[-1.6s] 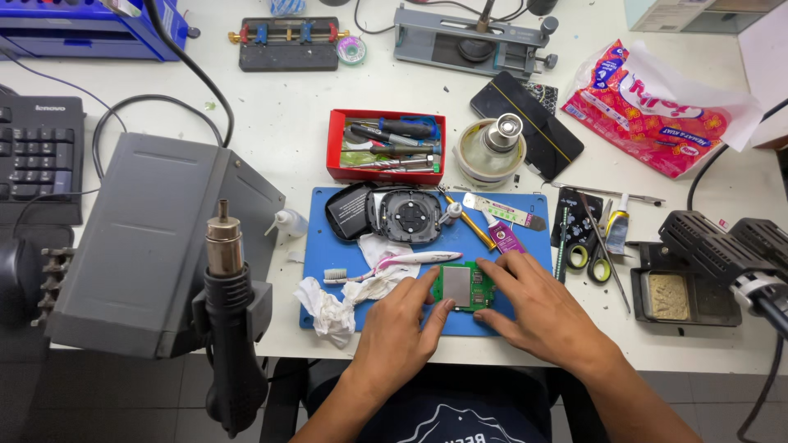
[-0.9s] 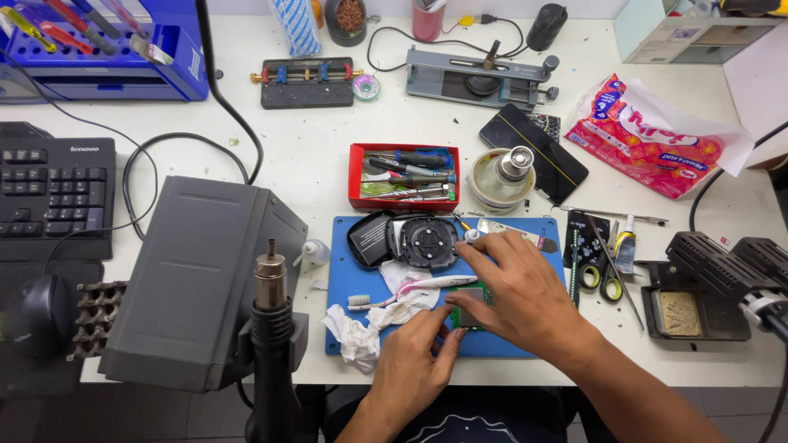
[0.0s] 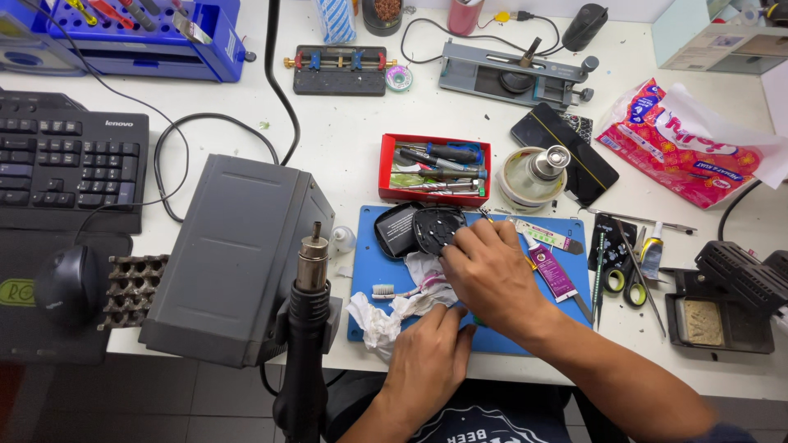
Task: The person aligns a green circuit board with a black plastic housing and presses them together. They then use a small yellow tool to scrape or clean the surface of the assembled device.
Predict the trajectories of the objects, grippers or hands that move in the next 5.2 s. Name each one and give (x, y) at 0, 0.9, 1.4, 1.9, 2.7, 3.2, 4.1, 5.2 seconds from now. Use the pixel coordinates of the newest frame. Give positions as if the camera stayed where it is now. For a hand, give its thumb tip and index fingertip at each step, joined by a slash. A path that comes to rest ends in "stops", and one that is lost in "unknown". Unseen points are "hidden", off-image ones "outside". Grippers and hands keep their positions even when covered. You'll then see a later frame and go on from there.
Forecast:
green circuit board: (468, 320) (468, 320) (468, 320) (468, 320) (468, 320) (468, 320) (468, 320) (532, 293)
black housing shell with button pad: (438, 231) (500, 295) (479, 294) (447, 304) (452, 298) (483, 286) (514, 291) (547, 291)
crumpled white tissue: (392, 313) (385, 305) (389, 289) (378, 292) (356, 284) (355, 306) stops
pink and white toothbrush: (425, 288) (425, 288) (425, 288) (425, 288) (425, 288) (436, 287) (415, 275) (432, 274)
left hand: (469, 329)/(467, 317) (436, 299)/(442, 290) (411, 311)/(394, 291) (379, 316)/(378, 317) (388, 298)/(361, 274) (434, 291)/(424, 294) (439, 292)/(428, 268) (483, 317)/(467, 266)
right hand: (453, 249)/(461, 268) (518, 325)/(523, 316) (491, 320)/(496, 312) (464, 330)/(468, 324) (466, 327)/(471, 320) (497, 317)/(501, 310) (531, 320)/(534, 312) (562, 320)/(564, 316)

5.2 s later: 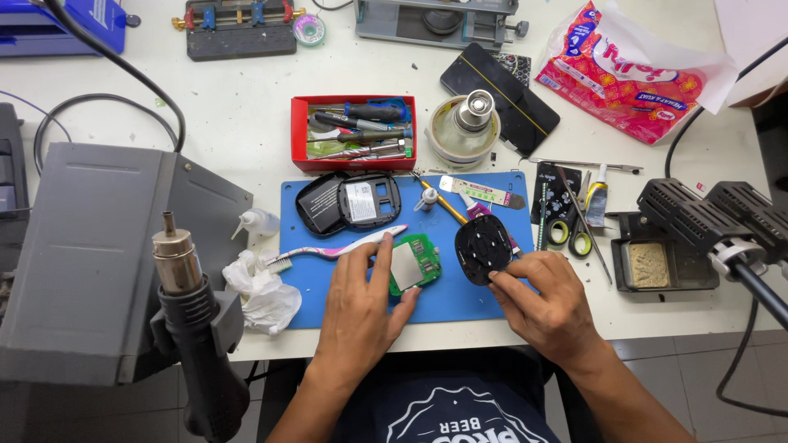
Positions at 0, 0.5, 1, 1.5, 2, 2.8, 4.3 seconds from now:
green circuit board: (412, 263) (391, 260) (403, 262) (377, 259) (401, 283) (408, 274) (439, 275)
black housing shell with button pad: (483, 250) (450, 265) (434, 258) stops
left hand: (415, 285)/(389, 235) (398, 284)/(355, 237) (411, 286)/(369, 235) (387, 284)/(338, 234) (411, 308)/(370, 249) (413, 303)/(377, 247) (448, 314)/(432, 248)
right hand: (493, 280)/(494, 275) (457, 294)/(462, 290) (503, 273)/(500, 250) (487, 285)/(487, 263) (469, 289)/(475, 261) (455, 301)/(451, 240) (443, 315)/(441, 245)

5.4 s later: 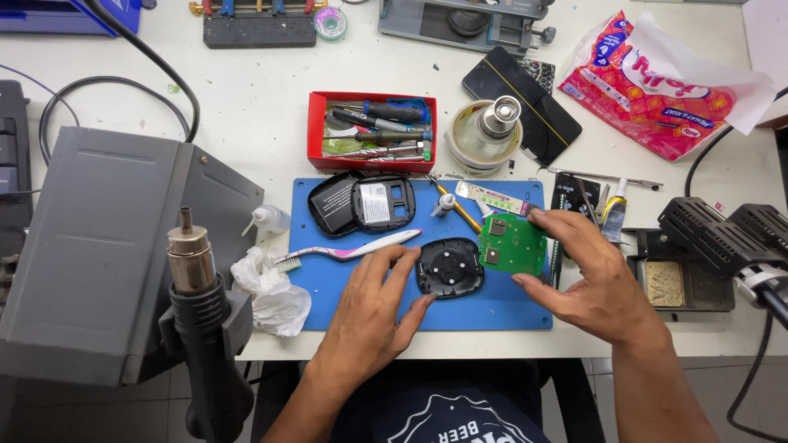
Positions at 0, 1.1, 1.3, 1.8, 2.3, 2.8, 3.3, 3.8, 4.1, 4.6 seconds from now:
green circuit board: (513, 245) (521, 250) (517, 243) (506, 245) (499, 260) (477, 277) (464, 272) (446, 274) stops
black housing shell with button pad: (449, 268) (449, 268) (448, 284) (453, 283) (444, 277) (436, 267) (436, 267) (436, 267) (441, 298) (442, 292)
left hand: (431, 296)/(418, 252) (433, 313)/(417, 255) (432, 317)/(414, 254) (443, 311)/(425, 257) (432, 302)/(423, 261) (480, 338)/(452, 262) (446, 305)/(448, 247) (416, 308)/(416, 258) (420, 305)/(416, 255) (420, 300)/(421, 256)
right hand: (518, 280)/(532, 213) (528, 281)/(526, 228) (529, 276)/(523, 227) (522, 279)/(511, 235) (519, 288)/(490, 239) (489, 310)/(476, 227) (480, 301)/(479, 239) (463, 297)/(461, 247) stops

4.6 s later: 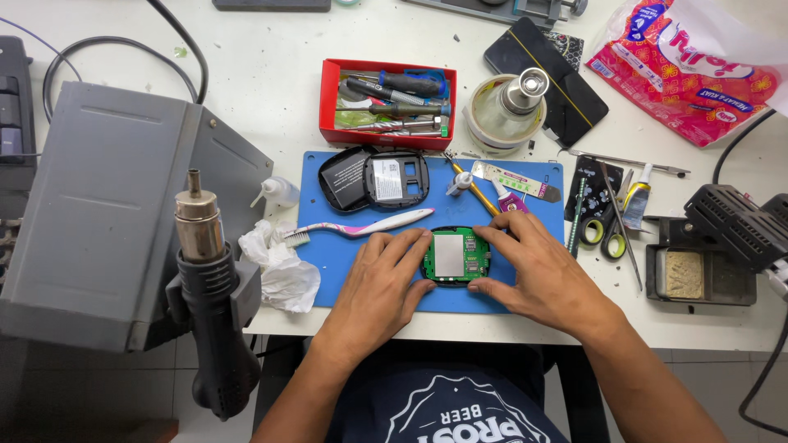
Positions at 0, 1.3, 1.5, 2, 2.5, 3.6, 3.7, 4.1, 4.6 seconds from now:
black housing shell with button pad: (454, 273) (457, 256) (457, 254) (464, 254) (465, 256) (455, 261) (454, 261) hidden hidden
left hand: (430, 282)/(432, 237) (431, 272)/(432, 241) (441, 272)/(443, 256) (458, 266)/(457, 254) (456, 271)/(458, 258) (445, 278)/(436, 260) (443, 276)/(434, 254) (432, 287)/(423, 273) (429, 285)/(421, 269)
right hand: (472, 283)/(474, 232) (454, 271)/(449, 247) (452, 273)/(446, 250) (476, 281)/(474, 255) (502, 274)/(476, 256) (472, 262)/(467, 243) (465, 254)/(463, 237) (405, 212)/(414, 211) (402, 215)/(410, 222)

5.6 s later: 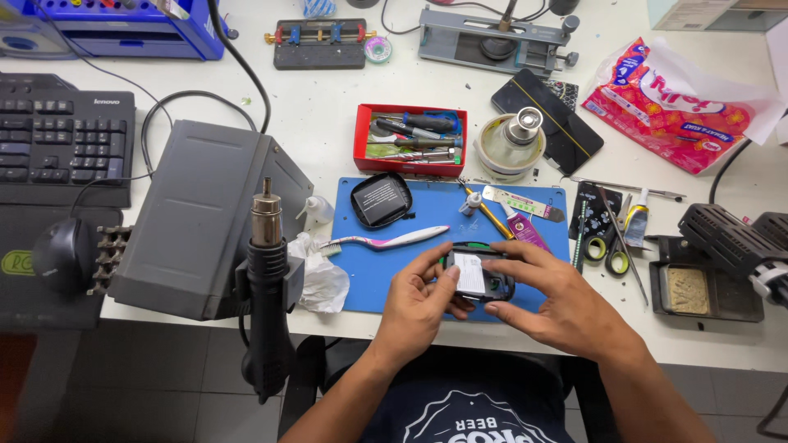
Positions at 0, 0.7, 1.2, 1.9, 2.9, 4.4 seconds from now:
black housing frame with white label: (479, 273) (481, 258) (488, 249) (493, 244) (479, 245) (468, 253)
left hand: (456, 270)/(455, 244) (408, 230)/(409, 218) (415, 217)/(413, 215) (482, 252)/(481, 241) (479, 262)/(473, 256) (470, 269)/(470, 259)
right hand: (489, 304)/(478, 263) (490, 285)/(484, 252) (514, 258)/(494, 262) (516, 257)/(496, 265) (491, 269)/(487, 275) (480, 278)/(471, 275)

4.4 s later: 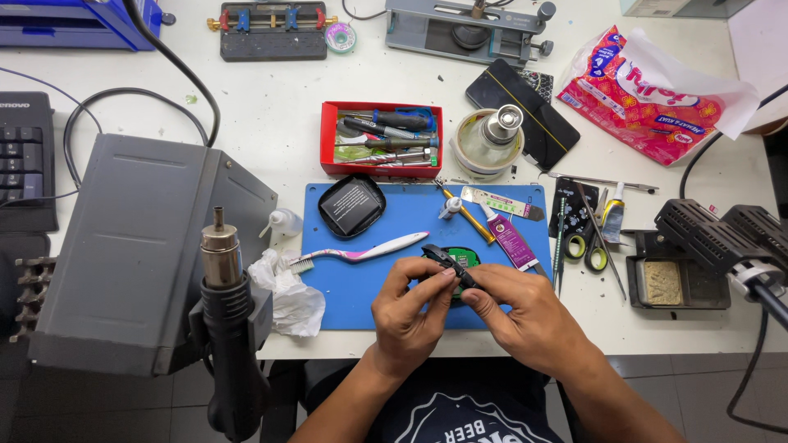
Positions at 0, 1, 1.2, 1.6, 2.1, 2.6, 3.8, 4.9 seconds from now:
green circuit board: (458, 267) (458, 267) (458, 267) (458, 267) (458, 267) (458, 267) (444, 268) (442, 278)
black housing shell with button pad: (459, 269) (459, 269) (459, 269) (459, 269) (459, 269) (459, 269) (442, 265) (438, 278)
black housing frame with white label: (451, 267) (462, 281) (460, 284) (463, 300) (458, 320) (441, 295) (399, 266) (396, 266)
left hand: (452, 282)/(452, 273) (452, 276)/(453, 259) (456, 280)/(454, 272) (458, 283)/(456, 279) (449, 296)/(451, 295) (412, 279)/(443, 267) (370, 258)/(400, 237) (366, 258)/(398, 238)
right hand: (464, 293)/(454, 288) (476, 299)/(460, 287) (477, 296)/(462, 264) (469, 285)/(461, 284) (463, 301)/(455, 302) (460, 279)/(451, 280) (461, 288)/(462, 280) (452, 278)/(447, 271)

